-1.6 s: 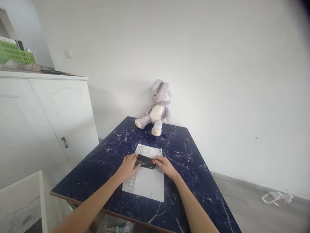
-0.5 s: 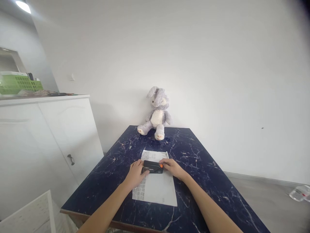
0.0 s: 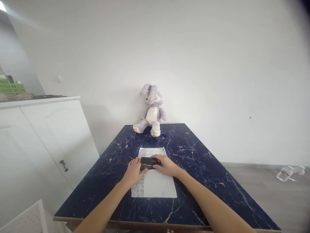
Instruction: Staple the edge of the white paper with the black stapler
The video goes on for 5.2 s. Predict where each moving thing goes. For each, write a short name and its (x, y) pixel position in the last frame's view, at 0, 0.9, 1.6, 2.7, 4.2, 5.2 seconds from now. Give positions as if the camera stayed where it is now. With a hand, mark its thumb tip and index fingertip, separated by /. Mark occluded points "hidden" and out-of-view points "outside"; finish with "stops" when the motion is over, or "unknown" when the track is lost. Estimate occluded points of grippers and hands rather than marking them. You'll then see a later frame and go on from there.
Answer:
black stapler: (150, 163) (172, 147) (175, 150) (171, 151) (170, 152) (174, 151)
left hand: (146, 168)/(145, 161) (161, 157)/(162, 151) (162, 162)/(163, 155) unknown
right hand: (155, 166)/(150, 159) (175, 148)/(171, 141) (173, 151)/(175, 150) (167, 148)/(171, 153) (166, 152)/(169, 154) (172, 154)/(173, 151)

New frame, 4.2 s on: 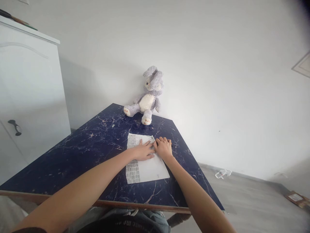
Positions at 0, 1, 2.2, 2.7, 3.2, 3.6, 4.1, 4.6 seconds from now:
black stapler: (158, 143) (164, 143) (158, 140) (154, 144) (165, 142) stops
white printed paper: (146, 161) (146, 161) (146, 161) (146, 160) (160, 154) stops
right hand: (156, 142)/(156, 145) (161, 145)/(162, 142) (156, 141)/(161, 143) (154, 148)/(153, 145) (165, 145)/(166, 143) (174, 135)/(167, 140) (173, 138)/(171, 143) (173, 138)/(170, 143)

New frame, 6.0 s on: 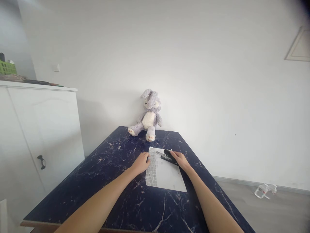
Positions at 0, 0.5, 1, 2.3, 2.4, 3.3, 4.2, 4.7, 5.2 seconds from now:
black stapler: (170, 157) (165, 154) (159, 157) (166, 152) (166, 156) (160, 169) stops
strip of staples: hidden hidden hidden (146, 152) (144, 149) (154, 157) stops
left hand: (149, 159)/(151, 159) (149, 151)/(151, 152) (150, 151)/(151, 153) (149, 149)/(147, 151) (148, 147)/(147, 150) (157, 158)/(156, 159) (159, 160)/(157, 164) (159, 161)/(156, 163) (157, 158)/(157, 160)
right hand: (172, 152)/(172, 158) (167, 156)/(166, 153) (165, 157)/(159, 155) (167, 155)/(167, 153) (165, 158)/(169, 158) (157, 162)/(157, 158) (156, 165)/(154, 159) stops

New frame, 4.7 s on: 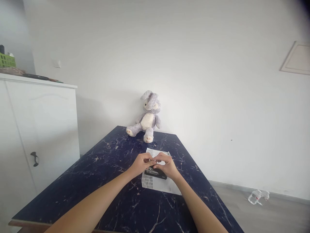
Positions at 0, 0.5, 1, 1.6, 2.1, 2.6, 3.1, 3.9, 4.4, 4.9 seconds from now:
black stapler: (156, 173) (156, 173) (156, 173) (156, 173) (156, 173) (156, 173) (157, 168) (160, 165) stops
left hand: (156, 162)/(153, 165) (155, 160)/(154, 162) (141, 144)/(141, 150) (118, 149)/(117, 149) (121, 150)/(123, 149) (128, 146)/(126, 148) (148, 153)/(147, 156) (149, 164)/(151, 160) (151, 165)/(153, 163) (150, 166)/(152, 164)
right hand: (154, 166)/(152, 161) (154, 167)/(153, 160) (163, 155)/(162, 152) (183, 155)/(181, 154) (181, 158)/(180, 158) (179, 152)/(178, 154) (153, 171)/(157, 170) (157, 166)/(160, 166) stops

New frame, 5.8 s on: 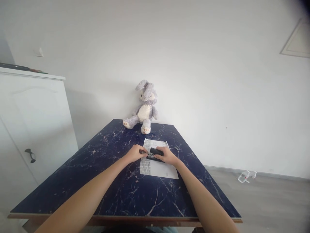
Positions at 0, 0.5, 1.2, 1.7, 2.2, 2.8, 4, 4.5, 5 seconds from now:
black stapler: (156, 154) (157, 155) (164, 145) (171, 148) (165, 149) (169, 145) (184, 176) (158, 168) (121, 160)
white printed paper: (158, 161) (158, 161) (158, 161) (151, 161) (149, 162) (149, 162) (180, 178) (155, 174) (115, 170)
left hand: (148, 155)/(149, 154) (144, 156)/(147, 153) (148, 155)/(152, 149) (150, 160)/(152, 154) (147, 164)/(155, 160) (150, 163)/(153, 159) (136, 145)/(137, 146) (86, 134)/(85, 140) (67, 136)/(73, 141)
right hand: (154, 155)/(158, 155) (154, 156)/(157, 156) (162, 145)/(163, 141) (168, 150)/(167, 145) (161, 151)/(159, 147) (165, 144)/(165, 143) (179, 151)/(178, 151) (148, 148)/(151, 143) (118, 143)/(118, 138)

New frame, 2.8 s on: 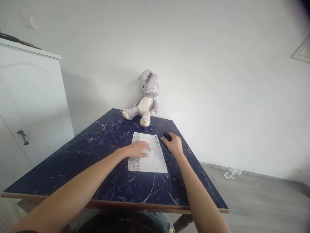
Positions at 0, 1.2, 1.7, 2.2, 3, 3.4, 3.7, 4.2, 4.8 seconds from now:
black stapler: (167, 138) (179, 169) (154, 160) (119, 150) (146, 153) (147, 153) (151, 150) (168, 143) (163, 145)
white printed paper: (147, 153) (175, 170) (151, 165) (112, 159) (143, 157) stops
left hand: (148, 155)/(151, 151) (134, 136)/(135, 137) (83, 121)/(82, 127) (63, 121)/(69, 127) (107, 125)/(104, 127) (135, 131)/(133, 134) (144, 141)/(147, 140) (149, 151)/(150, 147) (154, 156)/(159, 151)
right hand: (163, 137)/(164, 137) (177, 145)/(176, 145) (146, 140)/(149, 136) (117, 133)/(117, 128) (142, 144)/(136, 139) (144, 149)/(145, 148) (153, 151)/(151, 148) (171, 144)/(167, 141) (164, 145)/(160, 143)

